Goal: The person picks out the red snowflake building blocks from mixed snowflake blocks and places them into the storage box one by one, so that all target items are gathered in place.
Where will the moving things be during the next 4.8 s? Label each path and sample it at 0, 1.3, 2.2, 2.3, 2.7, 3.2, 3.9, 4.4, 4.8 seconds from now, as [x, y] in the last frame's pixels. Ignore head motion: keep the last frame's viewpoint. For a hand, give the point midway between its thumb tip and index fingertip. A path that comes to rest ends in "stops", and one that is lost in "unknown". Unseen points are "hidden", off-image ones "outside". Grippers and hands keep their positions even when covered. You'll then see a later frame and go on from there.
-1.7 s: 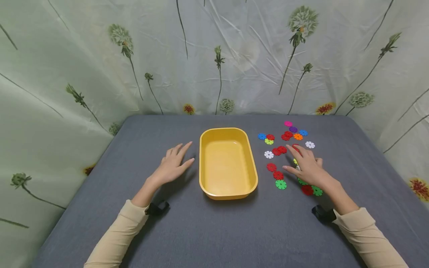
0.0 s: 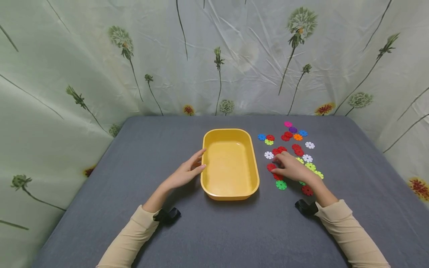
red snowflake block: [271, 167] [270, 165] [270, 161] [269, 159] [268, 155] [266, 148] [255, 142] [246, 141] [240, 141]
right hand: [271, 168] [269, 166] [269, 160] [269, 159] [268, 156] [265, 148] [254, 141] [244, 140] [238, 140]

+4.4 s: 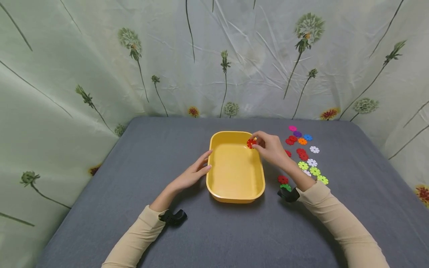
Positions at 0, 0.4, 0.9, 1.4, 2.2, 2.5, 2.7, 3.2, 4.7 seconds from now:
red snowflake block: [252, 144] [246, 143] [237, 145] [232, 146] [228, 150] stops
right hand: [250, 142] [244, 142] [235, 144] [230, 144] [227, 146] [227, 147] [227, 149] [227, 152] [254, 141]

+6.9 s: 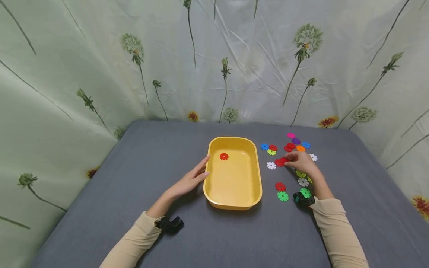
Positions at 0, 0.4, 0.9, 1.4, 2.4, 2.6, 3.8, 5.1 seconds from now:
red snowflake block: [284, 160] [284, 160] [285, 161] [286, 161] [283, 161] [283, 162] [277, 155] [259, 151]
right hand: [284, 161] [285, 162] [286, 162] [286, 162] [285, 161] [284, 161] [278, 153] [259, 149]

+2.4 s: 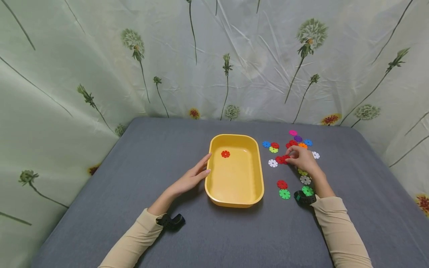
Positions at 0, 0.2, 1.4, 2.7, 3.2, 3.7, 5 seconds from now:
red snowflake block: [286, 159] [285, 160] [279, 153] [262, 149] [255, 148] [250, 150] [237, 157]
right hand: [287, 159] [286, 159] [280, 151] [261, 146] [254, 147] [248, 148] [234, 156]

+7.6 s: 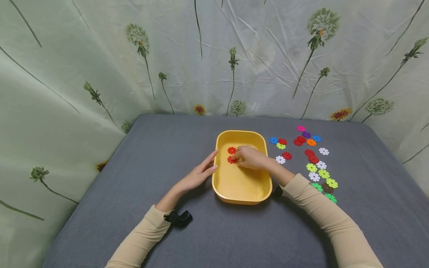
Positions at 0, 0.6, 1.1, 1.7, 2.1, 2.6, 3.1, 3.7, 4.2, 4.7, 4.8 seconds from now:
right hand: [233, 164] [237, 158] [248, 149] [263, 146] [271, 145] [278, 145] [281, 148] [284, 151] [286, 155] stops

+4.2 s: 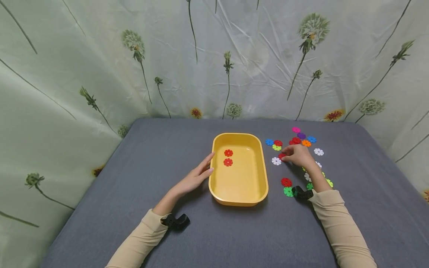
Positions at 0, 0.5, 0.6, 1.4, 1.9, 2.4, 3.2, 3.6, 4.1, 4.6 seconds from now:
red snowflake block: [283, 157] [283, 157] [283, 157] [282, 157] [282, 156] [281, 154] [280, 148] [279, 146] [278, 144] [275, 143]
right hand: [281, 156] [283, 158] [283, 157] [282, 158] [281, 156] [282, 153] [282, 146] [280, 144] [278, 143] [276, 142]

